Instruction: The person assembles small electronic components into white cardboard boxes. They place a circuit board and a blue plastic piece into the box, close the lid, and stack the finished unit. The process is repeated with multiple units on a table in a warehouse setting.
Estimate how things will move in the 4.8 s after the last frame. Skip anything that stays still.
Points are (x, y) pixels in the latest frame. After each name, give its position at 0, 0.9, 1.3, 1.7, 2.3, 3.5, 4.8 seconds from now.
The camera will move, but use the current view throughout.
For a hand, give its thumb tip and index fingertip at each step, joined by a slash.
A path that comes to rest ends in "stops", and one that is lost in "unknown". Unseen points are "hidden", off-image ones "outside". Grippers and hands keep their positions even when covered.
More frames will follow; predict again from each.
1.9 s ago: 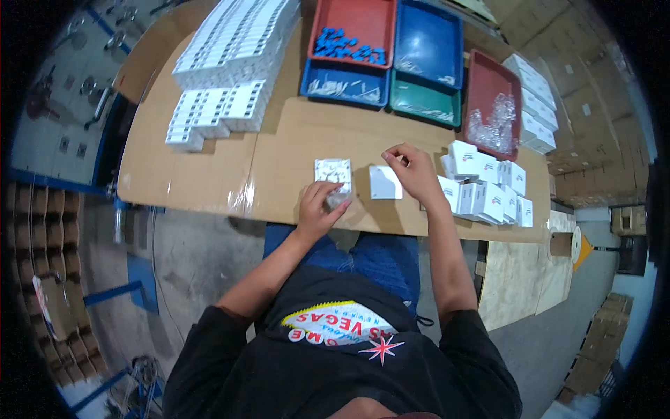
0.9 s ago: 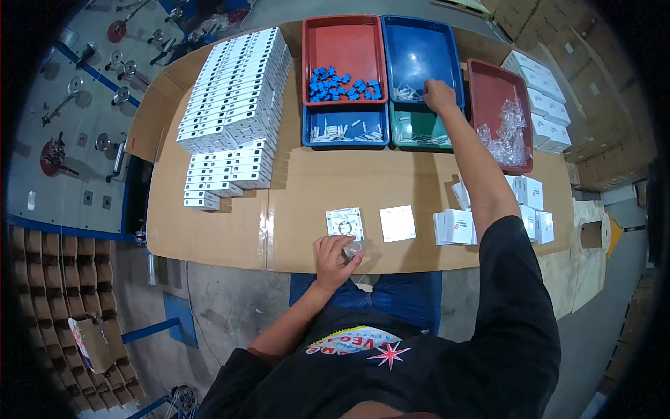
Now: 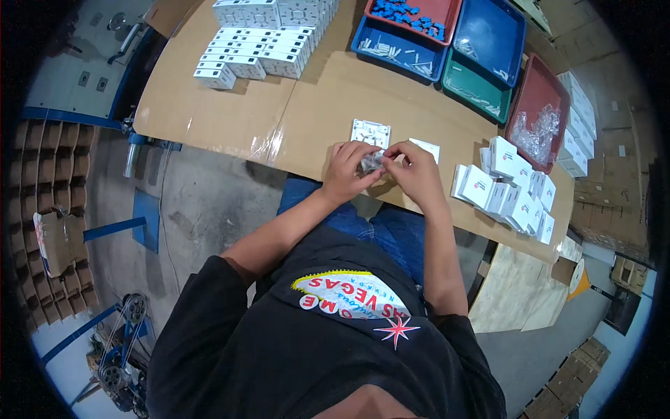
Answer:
small clear plastic bag: (372, 161) (371, 156) (369, 164) (368, 163) (374, 163) (397, 176) (386, 169)
left hand: (381, 172)/(377, 149) (376, 167)/(371, 149) (378, 170)/(374, 150) (379, 167)/(373, 148) (383, 168)/(379, 147) (393, 173)/(397, 165) (384, 162)/(385, 154)
right hand: (386, 158)/(390, 152) (394, 138)/(393, 134) (430, 64)/(426, 62) (429, 60)/(426, 58) (396, 160)/(399, 154) (416, 186)/(416, 177) (396, 169)/(398, 161)

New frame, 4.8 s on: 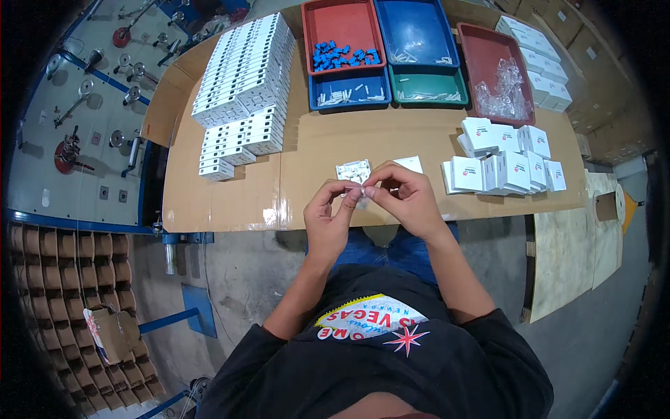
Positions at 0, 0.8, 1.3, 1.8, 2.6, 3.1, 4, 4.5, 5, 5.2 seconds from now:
small clear plastic bag: (360, 196) (361, 194) (360, 197) (361, 198) (362, 199) (363, 200) (360, 200) (372, 211) (356, 187) (354, 182)
left hand: (356, 191)/(355, 184) (352, 191)/(350, 187) (355, 193)/(354, 188) (356, 194)/(357, 189) (350, 192)/(355, 189) (357, 195)/(356, 191) (352, 191)/(356, 188) (368, 215)/(367, 205) (352, 195)/(348, 183) (349, 186)/(346, 179)
right hand: (367, 192)/(366, 185) (371, 191)/(370, 187) (369, 192)/(368, 189) (366, 193)/(366, 189) (367, 194)/(367, 191) (366, 197)/(367, 194) (372, 192)/(367, 190) (383, 208)/(376, 201) (371, 193)/(366, 185) (364, 182)/(362, 178)

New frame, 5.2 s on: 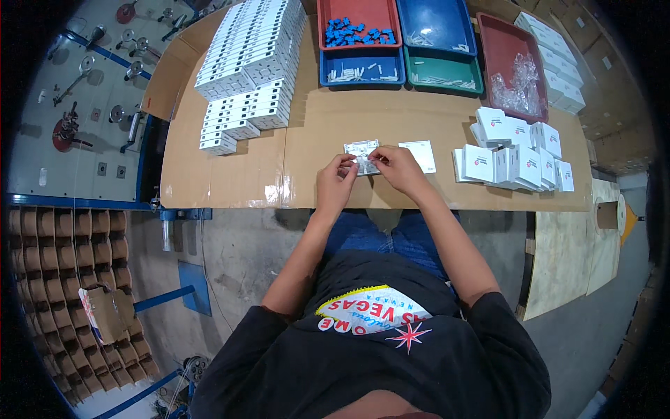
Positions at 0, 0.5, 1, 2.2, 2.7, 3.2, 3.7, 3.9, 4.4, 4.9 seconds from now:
left hand: (357, 166)/(354, 158) (354, 164)/(350, 155) (354, 165)/(353, 158) (355, 165)/(351, 161) (354, 166)/(350, 162) (360, 176)/(346, 158) (373, 186)/(346, 147) stops
right hand: (373, 163)/(371, 158) (371, 160)/(370, 156) (373, 166)/(375, 163) (370, 174)/(375, 170) (370, 174)/(376, 170) (376, 167)/(379, 163) (397, 130)/(397, 129) (399, 77)/(399, 74) (378, 34)/(378, 29) (377, 28)/(373, 26)

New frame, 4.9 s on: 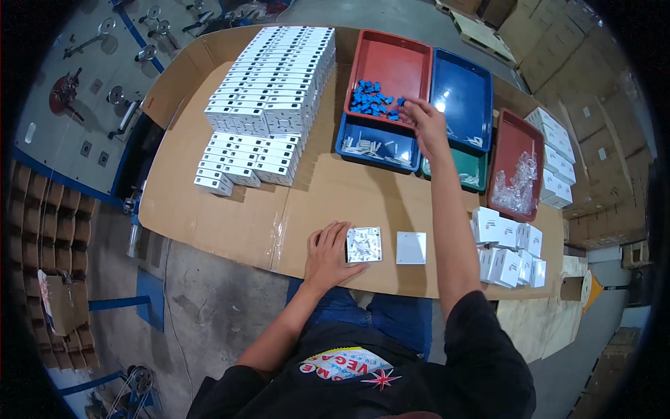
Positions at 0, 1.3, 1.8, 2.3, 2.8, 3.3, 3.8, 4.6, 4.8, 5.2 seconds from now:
white plastic box base: (364, 244) (364, 244) (364, 244) (364, 244) (364, 244) (364, 244) (354, 233) (374, 253) (371, 253) (367, 250)
white square lid with logo: (411, 247) (411, 247) (411, 247) (411, 247) (411, 247) (410, 243) (425, 242) (436, 259) (400, 265) (386, 266)
small clear plastic bag: (364, 247) (364, 247) (364, 247) (364, 247) (364, 247) (364, 247) (354, 235) (375, 255) (370, 257) hidden
small blue plastic connector: (401, 102) (352, 233) (355, 232) (352, 230) (353, 231) (353, 231) (336, 224) (364, 238) stops
left hand: (365, 266)/(348, 224) (361, 260)/(347, 218) (362, 260)/(347, 219) (360, 259)/(347, 219) (361, 260)/(345, 220) (359, 256)/(344, 222) (347, 245)/(338, 219) (354, 243)/(383, 236) stops
right hand: (408, 106)/(404, 101) (358, 237)/(356, 227) (359, 235)/(356, 225) (356, 243)/(356, 228) (358, 244)/(360, 225) (409, 249)/(430, 221) (433, 233)/(432, 222) (459, 255)/(426, 221) (388, 282)/(405, 232) (375, 284)/(384, 243)

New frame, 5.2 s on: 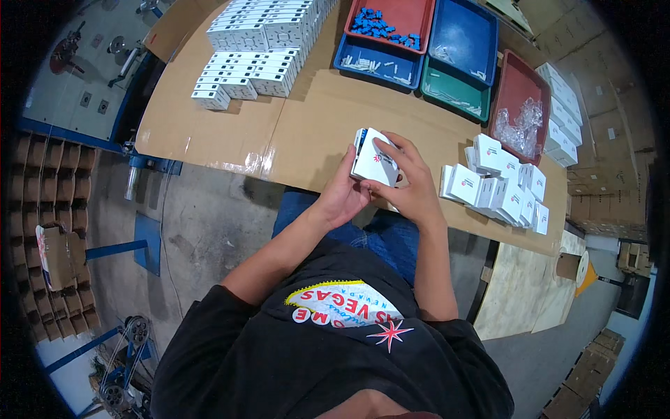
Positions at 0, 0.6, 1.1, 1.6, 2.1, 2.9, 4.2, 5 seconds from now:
white plastic box base: (360, 154) (358, 153) (359, 153) (357, 152) (357, 152) (358, 152) (363, 140) (343, 147)
white square lid with logo: (378, 158) (377, 159) (376, 158) (373, 159) (373, 160) (373, 159) (365, 152) (342, 159)
left hand: (348, 145)/(381, 146) (350, 146)/(382, 149) (348, 146)/(380, 149) (348, 146)/(379, 149) (349, 147)/(380, 150) (349, 147)/(380, 151) (349, 153)/(358, 141) (323, 160)/(339, 144)

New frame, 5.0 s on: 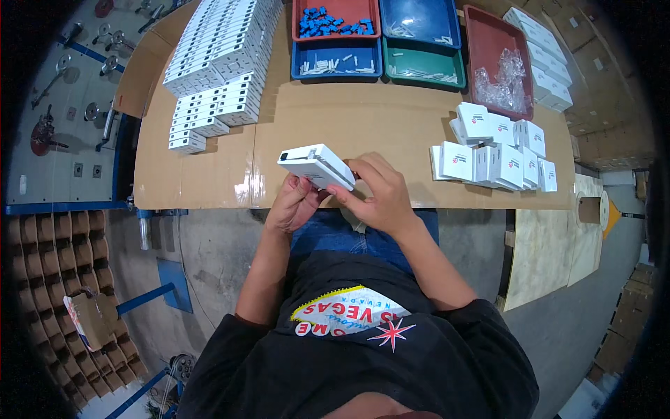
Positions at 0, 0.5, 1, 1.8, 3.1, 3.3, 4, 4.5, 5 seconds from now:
white plastic box base: (318, 159) (318, 173) (327, 154) (346, 174) (347, 178) (348, 162) (354, 158) (304, 148) (228, 140)
white square lid with logo: (316, 174) (314, 185) (317, 169) (346, 185) (347, 185) (349, 175) (368, 152) (301, 135) (223, 130)
left hand: (300, 178)/(314, 157) (294, 192)/(325, 163) (302, 180)/(323, 156) (331, 194)/(325, 162) (329, 187)/(327, 165) (336, 171)/(332, 153) (320, 168)/(330, 156) (342, 209)/(351, 214) (341, 198)/(352, 200)
right hand: (335, 190)/(345, 162) (321, 206)/(335, 167) (337, 184)/(347, 153) (352, 194)/(359, 164) (352, 190)/(359, 164) (356, 166)/(359, 150) (355, 163)/(357, 148) (311, 151)/(315, 134) (233, 141)/(236, 128)

